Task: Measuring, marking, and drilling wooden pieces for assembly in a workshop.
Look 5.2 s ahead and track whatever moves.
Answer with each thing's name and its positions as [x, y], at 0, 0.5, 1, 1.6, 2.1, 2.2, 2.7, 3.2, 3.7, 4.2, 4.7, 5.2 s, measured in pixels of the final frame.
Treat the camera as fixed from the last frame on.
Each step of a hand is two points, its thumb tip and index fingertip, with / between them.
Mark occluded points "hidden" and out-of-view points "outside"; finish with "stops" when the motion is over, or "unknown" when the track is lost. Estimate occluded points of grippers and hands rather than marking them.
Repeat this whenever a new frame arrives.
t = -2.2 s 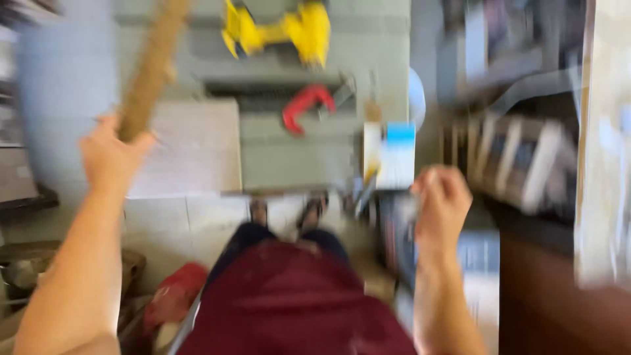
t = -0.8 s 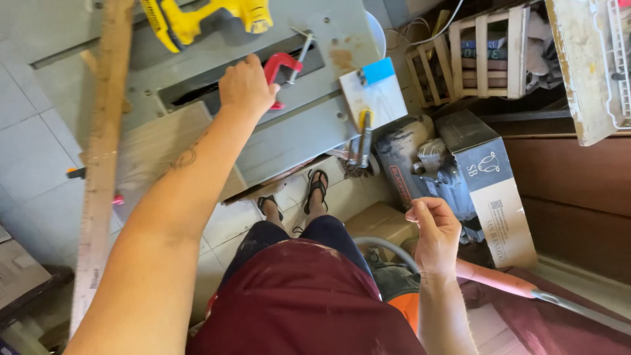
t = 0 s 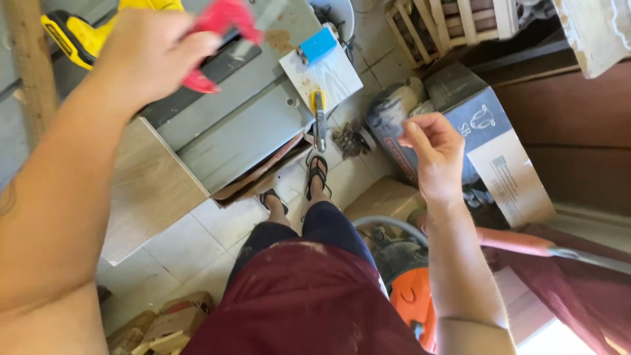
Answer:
red C-clamp: [219, 35] outside [332, 41] [326, 41] [320, 42] [319, 42] [334, 25] [326, 30] [323, 31] [319, 32] [313, 37] [319, 32]
left hand: [213, 40]/[174, 63] outside [346, 10]/[339, 14] [339, 18]/[339, 21] [333, 22]/[326, 13] [329, 30]/[323, 19] [339, 20]/[329, 20] [340, 18]/[340, 17] [341, 16]/[344, 14] [339, 13]/[342, 12] [342, 12]/[339, 15] [345, 10]/[342, 10]
right hand: [408, 125]/[407, 126] [367, 74]/[369, 68] [322, 90]/[325, 50] [317, 97]/[320, 64] [320, 95]/[323, 60] [321, 93]/[325, 52] [319, 95]/[324, 53] [323, 98]/[325, 57] [330, 92]/[331, 62] [307, 60]/[302, 40] [296, 66]/[292, 46] [309, 54]/[305, 56]

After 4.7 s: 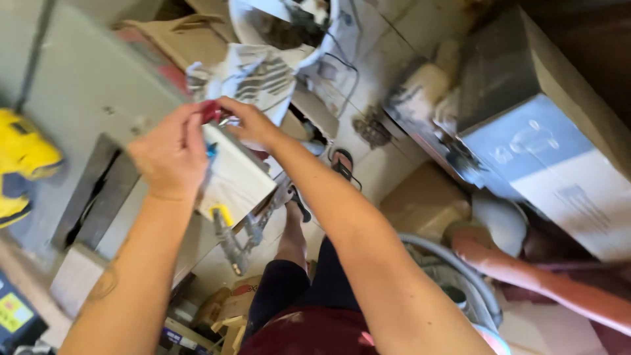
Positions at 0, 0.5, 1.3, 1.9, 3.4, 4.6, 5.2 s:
right hand: [223, 127]/[209, 107] [226, 118]/[228, 115] [212, 103]/[210, 106] [227, 118]/[229, 134] [226, 110]/[237, 123] [226, 121]/[221, 114] [234, 105]/[229, 111]

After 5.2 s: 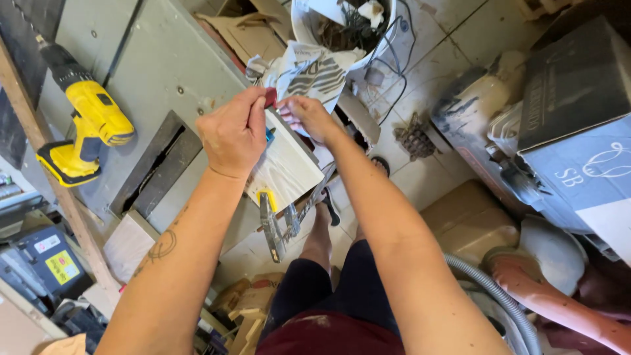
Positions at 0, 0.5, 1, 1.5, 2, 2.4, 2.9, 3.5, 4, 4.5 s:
red C-clamp: [269, 98] [269, 95] [270, 120] [272, 113] [274, 109] [274, 114] [273, 112] [272, 106] [277, 114] [281, 113]
left hand: [259, 100]/[266, 94] [258, 97]/[263, 93] [278, 142]/[249, 119] [273, 136]/[241, 113] [267, 137]/[241, 103] [271, 138]/[241, 109] [270, 137]/[244, 112] [265, 139]/[246, 104] [269, 142]/[248, 110] [271, 143]/[250, 114]
right hand: [286, 99]/[279, 105] [278, 115]/[268, 95] [283, 119]/[274, 113] [280, 122]/[278, 116] [286, 122]/[282, 119] [279, 117]/[264, 105] [290, 107]/[273, 101] [283, 99]/[269, 101] [284, 113]/[277, 107] [287, 109]/[279, 105]

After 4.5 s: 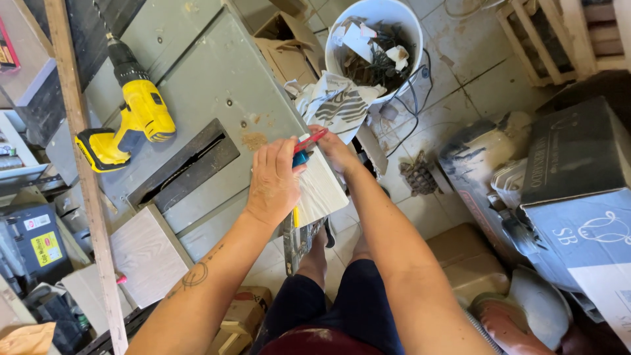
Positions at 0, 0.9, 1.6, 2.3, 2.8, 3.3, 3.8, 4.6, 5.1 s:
red C-clamp: [312, 139] [307, 136] [305, 137] [303, 138] [302, 138] [307, 139] [307, 130] [283, 148] [293, 138]
left hand: [306, 167]/[293, 139] [305, 164]/[288, 138] [305, 169]/[286, 142] [304, 172]/[284, 143] [304, 172]/[284, 143] [309, 170]/[288, 142] [307, 167]/[285, 138] [291, 177]/[275, 153] [292, 177]/[273, 158]
right hand: [313, 134]/[306, 129] [315, 140]/[312, 132] [302, 124]/[309, 139] [303, 143]/[305, 140] [307, 149]/[300, 147] [313, 140]/[311, 153] [328, 124]/[320, 109] [284, 179]/[270, 128] [301, 170]/[284, 149]

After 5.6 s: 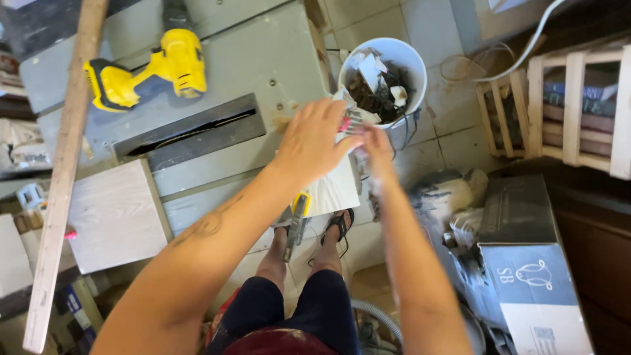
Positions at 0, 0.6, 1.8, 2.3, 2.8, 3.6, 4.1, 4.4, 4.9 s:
red C-clamp: [344, 124] hidden [343, 123] [352, 124] [347, 124] [352, 139] [349, 129] [347, 123] [353, 122]
left hand: [357, 141]/[341, 115] [359, 118]/[353, 121] [338, 96]/[364, 116] [367, 132]/[362, 111] [366, 138]/[360, 114] [344, 129]/[350, 111] [349, 140]/[355, 115] [346, 125]/[361, 110] [359, 127]/[367, 114]
right hand: [365, 130]/[361, 119] [327, 149]/[331, 137] [337, 154]/[329, 140] [346, 153]/[333, 138] [329, 140]/[324, 145] [327, 142]/[332, 147] [334, 153]/[335, 145] [337, 147]/[324, 137] [343, 137]/[323, 135]

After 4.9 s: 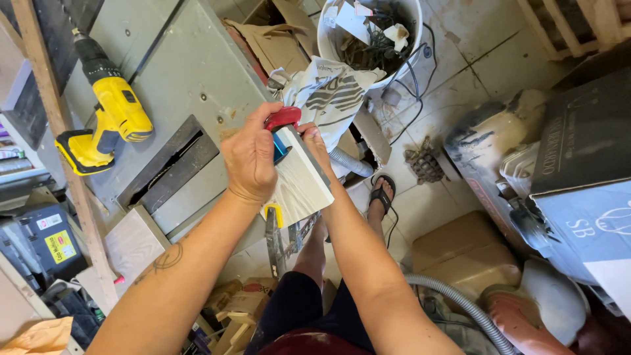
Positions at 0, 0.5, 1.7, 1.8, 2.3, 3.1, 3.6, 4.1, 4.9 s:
red C-clamp: [283, 117] [284, 118] [270, 129] stops
yellow cordless drill: [109, 120] [109, 120] [109, 120] [109, 120] [109, 120] [109, 120] [109, 120] [120, 119] [61, 275]
left hand: [265, 132]/[283, 107] [272, 136]/[280, 106] [265, 177]/[248, 153] [272, 177]/[249, 150] [267, 172]/[251, 150] [217, 316]/[220, 312] [153, 231]/[132, 217] [153, 122]/[129, 95] [90, 277]/[80, 269]
right hand: [311, 125]/[292, 129] [308, 116]/[293, 127] [412, 228]/[407, 236] [412, 231]/[408, 237] [371, 226]/[372, 229] [264, 166]/[250, 147] [358, 252]/[364, 245] outside [323, 218]/[334, 208]

